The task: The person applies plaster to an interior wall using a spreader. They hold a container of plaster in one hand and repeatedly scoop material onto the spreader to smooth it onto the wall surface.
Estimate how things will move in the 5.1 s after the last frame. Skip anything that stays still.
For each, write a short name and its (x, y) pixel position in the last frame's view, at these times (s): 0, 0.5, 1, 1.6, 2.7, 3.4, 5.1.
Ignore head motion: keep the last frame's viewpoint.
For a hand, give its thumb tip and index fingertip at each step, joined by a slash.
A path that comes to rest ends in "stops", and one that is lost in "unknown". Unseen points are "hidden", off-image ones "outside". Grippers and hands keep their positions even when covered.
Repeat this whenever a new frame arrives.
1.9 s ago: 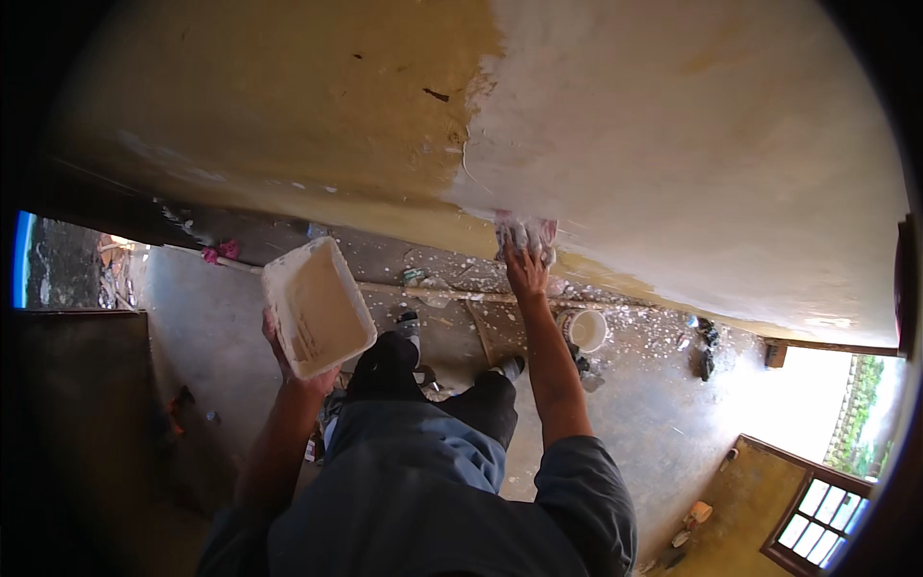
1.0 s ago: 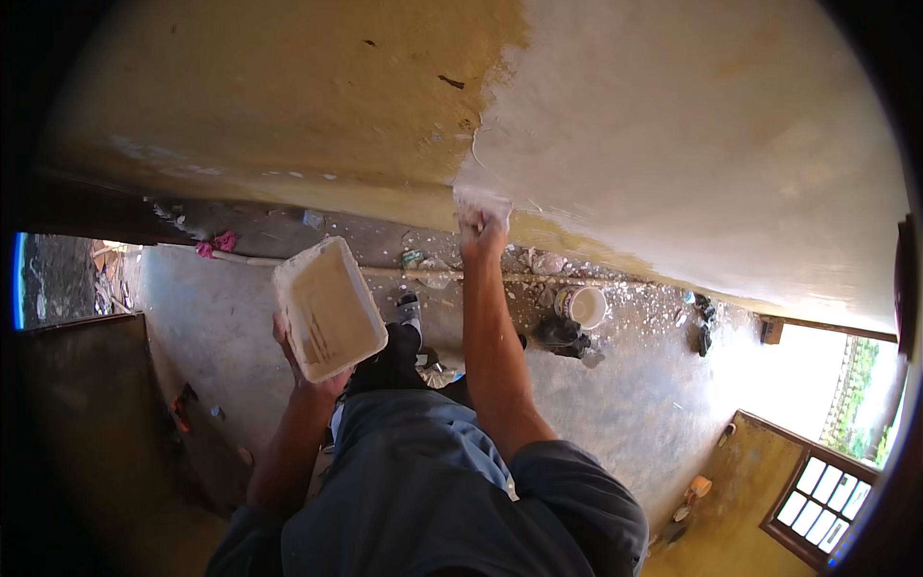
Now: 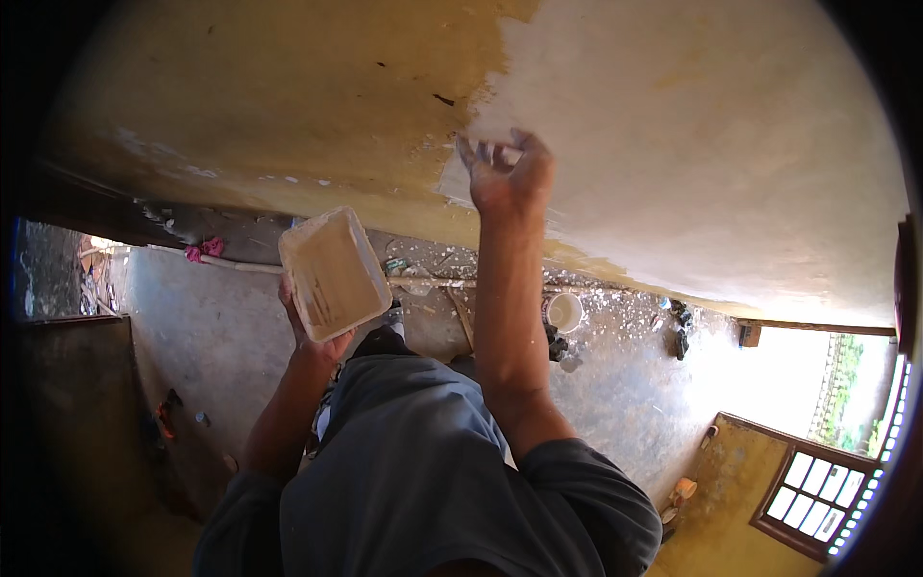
white rectangular plaster container: (335, 274) (329, 281) (315, 285) (333, 269) (301, 281) (322, 271) (310, 282)
flat plaster spreader: (493, 147) (521, 256) (489, 223) (533, 178) (471, 224) (594, 162) (568, 246)
left hand: (282, 277)/(322, 252) (279, 289)/(317, 261) (267, 294)/(301, 267) (282, 272)/(319, 246) (252, 294)/(284, 265) (270, 279)/(311, 250) (260, 288)/(297, 259)
right hand: (517, 135)/(510, 133) (527, 260)/(530, 260) (488, 224)/(497, 221) (556, 183)/(544, 176) (470, 224)/(473, 217) (600, 217)/(608, 189) (558, 246)/(566, 245)

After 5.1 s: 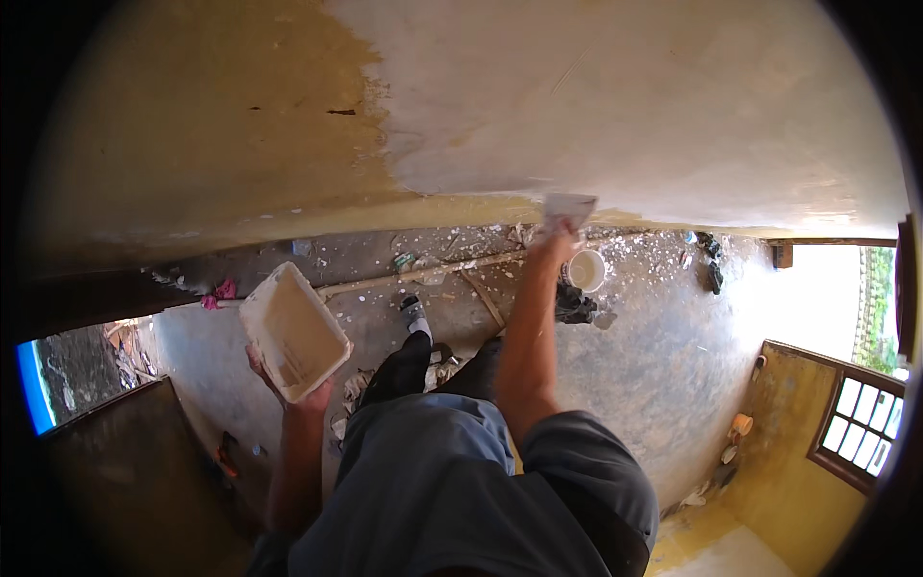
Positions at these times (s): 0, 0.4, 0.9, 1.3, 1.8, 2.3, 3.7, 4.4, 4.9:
flat plaster spreader: (568, 212) (455, 197) (522, 184) (629, 211) (569, 202) (508, 202) (606, 207) (444, 206) (558, 216)
left hand: (248, 354)/(277, 311) (248, 348)/(285, 305) (255, 344)/(294, 304) (258, 340)/(305, 295) (255, 344)/(300, 301) (253, 343)/(296, 299) (254, 352)/(290, 314) (247, 361)/(283, 322) (251, 353)/(285, 314)
right hand: (557, 215)/(566, 211) (454, 215)/(462, 213) (508, 201)/(525, 202) (619, 222)/(620, 216) (564, 204)/(578, 201) (515, 226)/(527, 211) (604, 217)/(607, 216) (436, 215)/(437, 213) (561, 225)/(566, 223)

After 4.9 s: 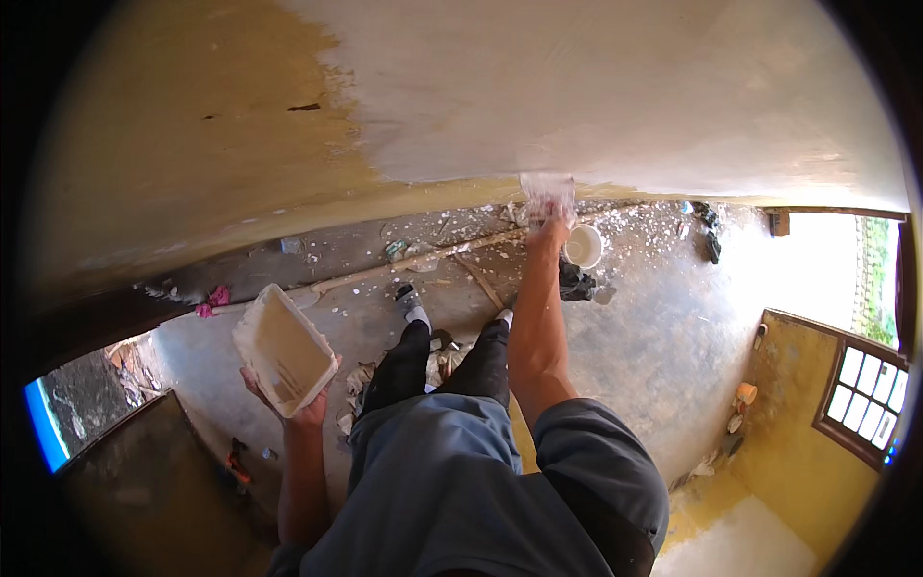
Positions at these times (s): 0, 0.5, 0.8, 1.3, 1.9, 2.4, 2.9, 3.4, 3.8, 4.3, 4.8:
white rectangular plaster container: (286, 351) (284, 351) (285, 351) (286, 351) (285, 350) (286, 349) (284, 350) (286, 355) (279, 363) (282, 353) (275, 373)
flat plaster spreader: (547, 195) (511, 160) (485, 202) (517, 183) (507, 199) (561, 152) (457, 214) (536, 159) (599, 186) (603, 165) (420, 209)
left hand: (244, 378)/(273, 331) (242, 376)/(273, 328) (243, 376)/(274, 327) (243, 376)/(275, 326) (243, 378)/(272, 328) (243, 374)/(274, 324) (243, 375)/(271, 325) (243, 373)/(267, 330) (240, 385)/(267, 338) (240, 376)/(271, 332) (237, 394)/(262, 355)
right hand: (550, 204)/(555, 201) (496, 187)/(515, 180) (499, 217)/(505, 210) (517, 191)/(529, 193) (517, 210)/(522, 207) (547, 163)/(563, 167) (478, 222)/(477, 214) (530, 182)/(541, 178) (607, 197)/(602, 206) (587, 183)/(594, 175) (432, 219)/(438, 215)

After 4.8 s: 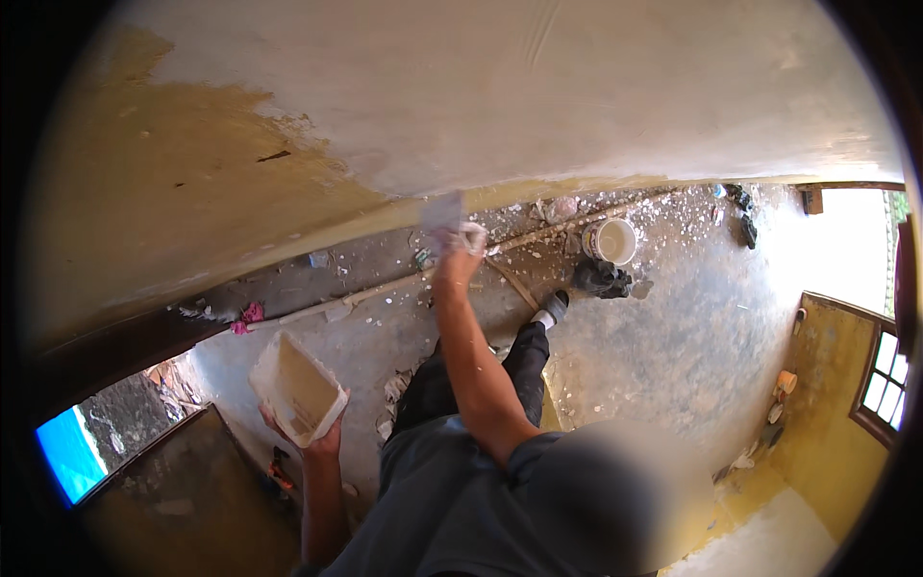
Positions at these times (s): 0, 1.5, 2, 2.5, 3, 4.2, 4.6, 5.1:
white rectangular plaster container: (298, 389) (302, 374) (302, 374) (301, 361) (301, 371) hidden hidden (305, 377)
flat plaster spreader: (443, 216) (514, 218) (541, 220) (551, 192) (496, 196) (593, 145) (624, 195) (562, 168)
left hand: (261, 411)/(286, 372) (263, 399)/(294, 355) (264, 398)/(293, 346) (262, 392)/(294, 329) (263, 398)/(291, 338) unknown
right hand: (456, 227)/(462, 222) (528, 213)/(526, 213) (526, 223)/(536, 214) (559, 194)/(576, 189) (471, 211)/(487, 195) (552, 171)/(565, 175) (602, 213)/(610, 212) (536, 178)/(551, 175)

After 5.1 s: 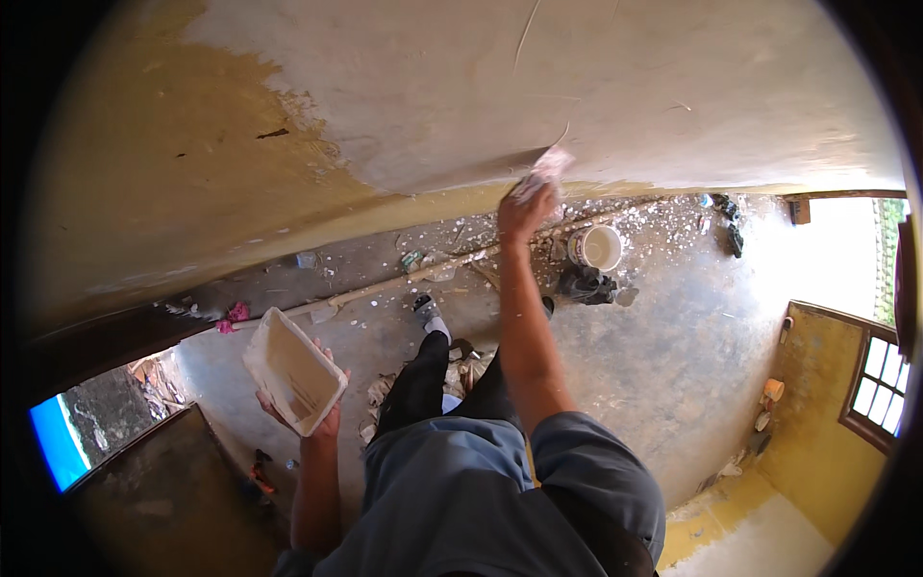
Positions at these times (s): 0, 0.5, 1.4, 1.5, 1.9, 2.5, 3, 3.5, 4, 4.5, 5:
flat plaster spreader: (547, 170) (587, 181) (705, 149) (692, 137) (430, 199) (598, 144) (568, 208) (468, 193) (525, 192) (601, 167) (601, 189)
right hand: (521, 180)/(536, 177) (568, 198)/(577, 204) (706, 170)/(706, 176) (687, 143)/(694, 153) (448, 228)/(438, 210) (604, 158)/(604, 171) (564, 219)/(563, 218) (473, 211)/(485, 206) (518, 197)/(520, 204) (585, 182)/(591, 189) (588, 190)/(583, 197)

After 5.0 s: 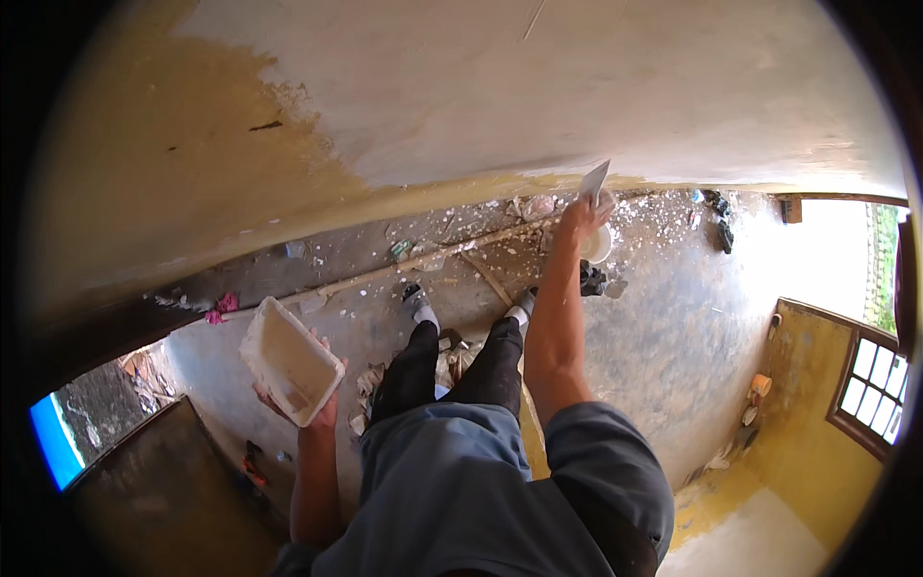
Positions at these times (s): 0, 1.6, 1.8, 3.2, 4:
white rectangular plaster container: (291, 362) (292, 339) (294, 318) (292, 305) (280, 305)
flat plaster spreader: (593, 183) (556, 177) (488, 198) (569, 162) (414, 192)
left hand: (255, 389)/(284, 334) (257, 359)/(273, 313) (254, 347)/(275, 300) (250, 331)/(278, 281) (239, 337)/(267, 278)
right hand: (580, 183)/(575, 191) (557, 208)/(553, 193) (490, 201)/(484, 200) (558, 220)/(566, 193) (436, 229)/(448, 201)

